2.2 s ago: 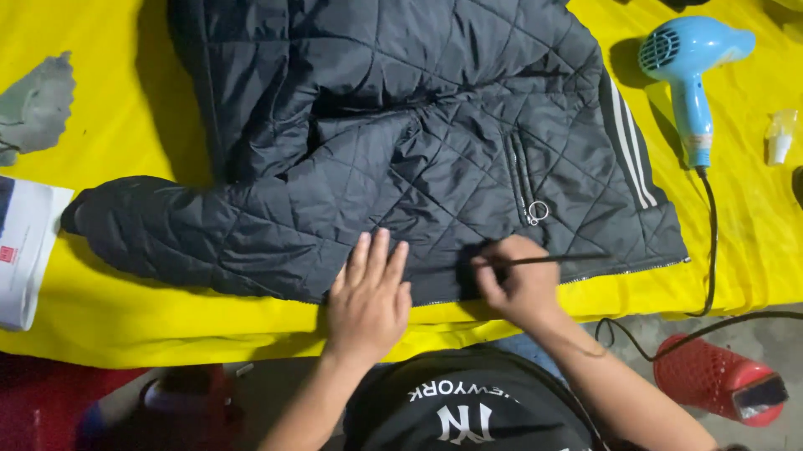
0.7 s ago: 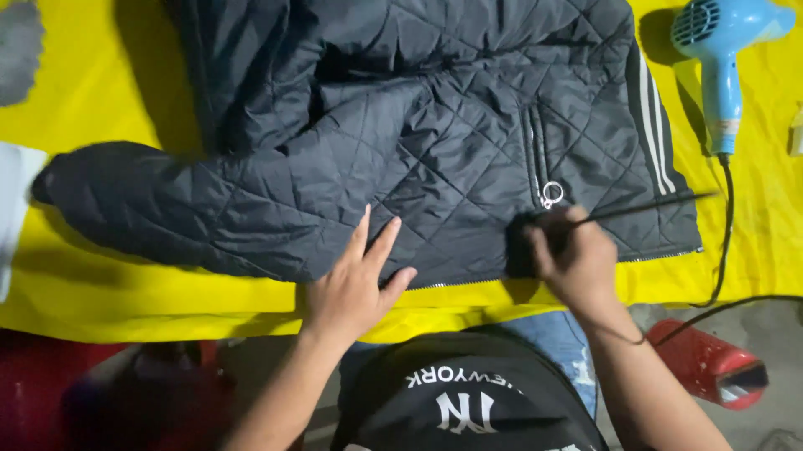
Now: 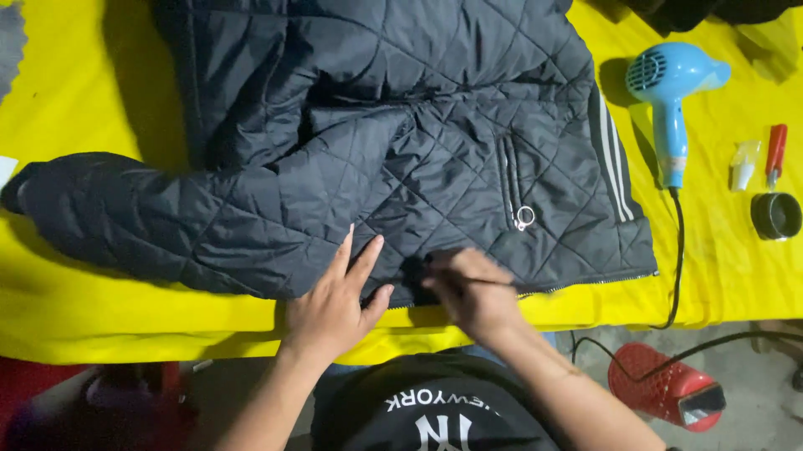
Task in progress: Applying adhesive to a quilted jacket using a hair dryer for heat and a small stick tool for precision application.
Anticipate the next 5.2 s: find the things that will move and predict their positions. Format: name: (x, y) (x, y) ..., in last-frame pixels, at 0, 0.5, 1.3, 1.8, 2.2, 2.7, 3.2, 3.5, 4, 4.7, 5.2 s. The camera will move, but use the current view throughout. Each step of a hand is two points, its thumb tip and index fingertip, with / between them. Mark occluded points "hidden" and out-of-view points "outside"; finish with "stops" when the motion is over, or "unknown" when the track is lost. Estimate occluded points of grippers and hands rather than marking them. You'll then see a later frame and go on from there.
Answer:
dark quilted jacket: (389, 132) (389, 132) (389, 132) (389, 132) (389, 132) (396, 124) (406, 113) (404, 111) (404, 111) (398, 113) (387, 102)
thin stick with cloth tip: (483, 283) (470, 262) (487, 254) (492, 225) (464, 259) (461, 266) (457, 225) (459, 260) (466, 214) (489, 214) (474, 205)
left hand: (386, 290)/(380, 238) (388, 292)/(380, 235) outside outside outside (367, 276)/(381, 240) (359, 238)/(376, 209) (355, 243)/(373, 212) (372, 293)/(371, 275) (333, 172)/(338, 152) (368, 236)/(364, 179)
right hand: (424, 280)/(432, 270) (425, 259)/(429, 252) (422, 260)/(422, 247) (428, 237)/(433, 223) (396, 266)/(395, 254) (392, 291)/(396, 274) (395, 270)/(396, 266) (381, 278)/(382, 272) (391, 227)/(400, 221) (403, 226)/(410, 217) (397, 243)/(402, 241)

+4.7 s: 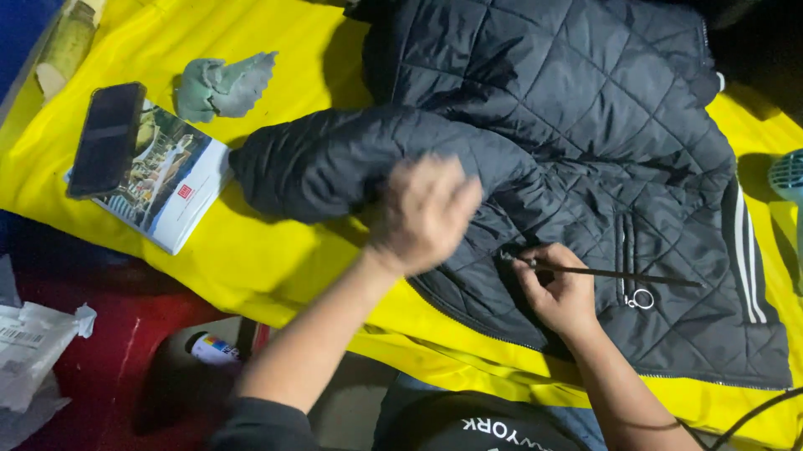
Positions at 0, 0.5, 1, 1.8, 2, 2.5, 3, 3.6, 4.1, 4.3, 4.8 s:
dark quilted jacket: (527, 169) (514, 158) stops
thin stick with cloth tip: (600, 273) (588, 261) (568, 268) (603, 325) (661, 336) (675, 349) (731, 365) outside outside outside outside
left hand: (473, 206)/(483, 191) (478, 266)/(484, 218) (465, 252)/(472, 236) (463, 253)/(471, 239) (463, 251)/(471, 237) (464, 255)/(472, 241) (464, 257)/(472, 243) (482, 252)/(482, 233) (482, 250)/(475, 233) (483, 250)/(476, 231) (488, 249)/(484, 231)
right hand: (512, 266)/(520, 259) (509, 277)/(512, 277) (485, 295)/(485, 293) (545, 324)/(557, 318) (593, 328)/(601, 326) (601, 336)/(614, 335) (631, 337)/(643, 334) outside outside outside outside

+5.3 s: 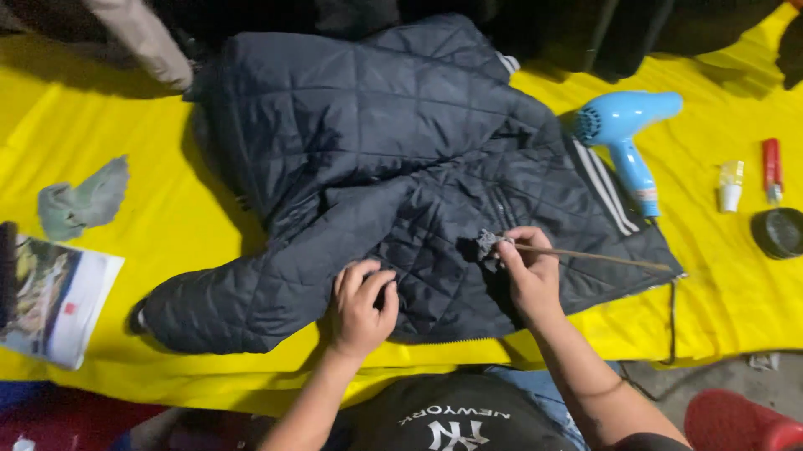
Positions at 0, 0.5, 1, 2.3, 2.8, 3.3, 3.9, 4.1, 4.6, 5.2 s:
dark quilted jacket: (395, 188) (412, 175) (426, 165) (432, 189) (430, 189) (426, 190) (433, 193) stops
thin stick with cloth tip: (571, 254) (610, 167) (627, 158) (531, 294) (535, 285) (525, 301) (580, 221) (521, 263) (515, 259) (507, 253)
left hand: (392, 284)/(394, 274) (374, 306)/(369, 288) (415, 283)/(418, 260) (466, 334)/(464, 286) (462, 321)/(446, 275) (458, 326)/(451, 278) (460, 329)/(448, 281) (461, 331)/(448, 283) (463, 333)/(450, 292) (455, 328)/(447, 279)
right hand: (504, 240)/(507, 236) (537, 171)/(544, 171) (553, 161)/(561, 159) (494, 299)/(491, 292) (486, 295)/(487, 290) (487, 301)/(483, 296) (535, 237)/(549, 227) (481, 272)/(488, 264) (477, 274)/(483, 260) (462, 263)/(474, 253)

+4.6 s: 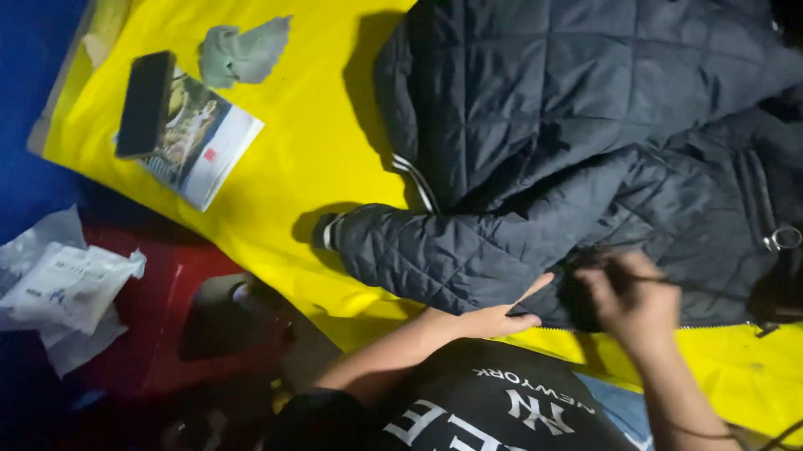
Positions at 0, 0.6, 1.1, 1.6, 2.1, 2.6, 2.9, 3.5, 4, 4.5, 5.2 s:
thin stick with cloth tip: (640, 278) (649, 266) (621, 291) (601, 305) (578, 290) (604, 260) (551, 176) (762, 217) (547, 264) (511, 264) (493, 242)
left hand: (539, 322)/(551, 276) (545, 313)/(563, 261) (542, 280)/(538, 258) (458, 228)/(453, 220) (433, 205)/(427, 194) (475, 182)/(458, 165) (472, 180)/(452, 168) (420, 217)/(416, 205) (474, 280)/(469, 216) (459, 277)/(458, 223) (462, 289)/(456, 215)
right hand: (585, 272)/(599, 262) (573, 254)/(593, 250) (554, 280)/(566, 277) (518, 294)/(531, 285) (509, 288)/(512, 283) (517, 253)/(523, 246) (495, 246)/(504, 232) (695, 182)/(740, 168) (486, 267)/(493, 260) (458, 259)/(465, 249) (475, 282)/(477, 271)

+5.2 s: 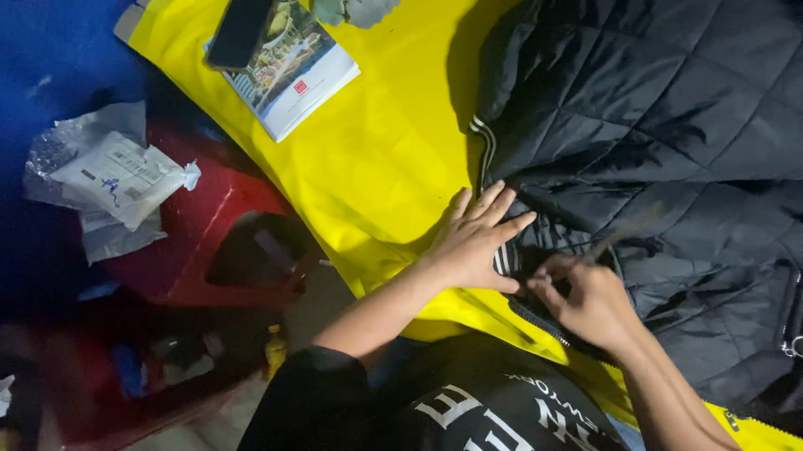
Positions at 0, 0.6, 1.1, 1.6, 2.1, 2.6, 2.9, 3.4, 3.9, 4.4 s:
dark quilted jacket: (659, 194) (659, 194) (659, 194) (659, 194) (659, 194) (665, 172) (646, 165) (662, 153) (550, 138) (556, 148)
thin stick with cloth tip: (596, 251) (603, 256) (653, 304) (693, 323) (660, 324) outside outside outside stops
left hand: (518, 289)/(533, 215) (524, 293)/(535, 211) (527, 257)/(544, 239) (562, 272)/(583, 241) (566, 271)/(587, 237) (550, 232)/(547, 208) (533, 216)/(527, 184) (558, 120)/(553, 111) (430, 48)/(451, 17) (458, 68)/(467, 49)
right hand: (534, 286)/(537, 276) (552, 253)/(557, 250) (568, 275)/(576, 267) (599, 286)/(606, 281) (589, 298)/(598, 300) (721, 312)/(722, 325) outside outside outside (779, 370)/(797, 376)

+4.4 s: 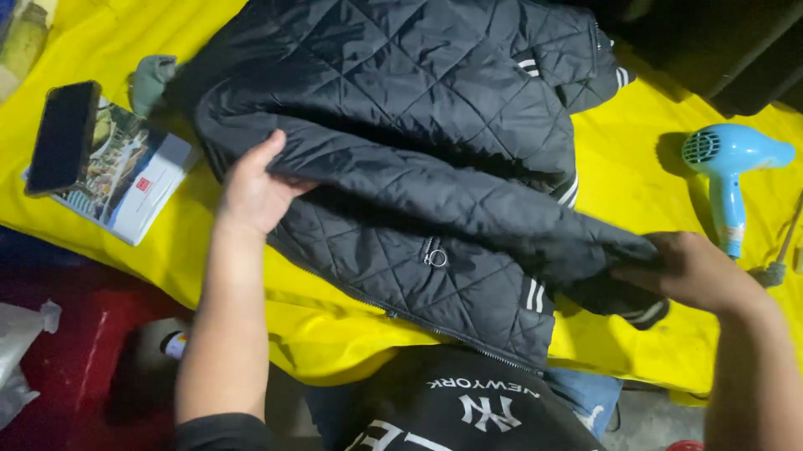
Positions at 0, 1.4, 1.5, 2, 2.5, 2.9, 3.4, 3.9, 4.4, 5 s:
dark quilted jacket: (395, 169) (395, 128) (382, 127) (391, 122) stops
thin stick with cloth tip: (788, 238) (788, 238) (788, 238) (788, 238) (788, 238) outside outside outside outside (691, 193)
left hand: (281, 133)/(288, 113) (449, 213)/(458, 199) (444, 198)/(441, 160) (497, 230)/(504, 183) (502, 240)/(485, 190) (501, 242)/(487, 188) (500, 244)/(487, 190) (499, 244)/(486, 191) (550, 251)/(558, 212) (560, 261)/(557, 215)
right hand: (621, 276)/(634, 275) (519, 241)/(552, 186) (512, 240)/(543, 191) (505, 231)/(539, 180) (572, 249)/(598, 209) (785, 253)/(797, 264) outside outside outside (614, 205)/(634, 199)

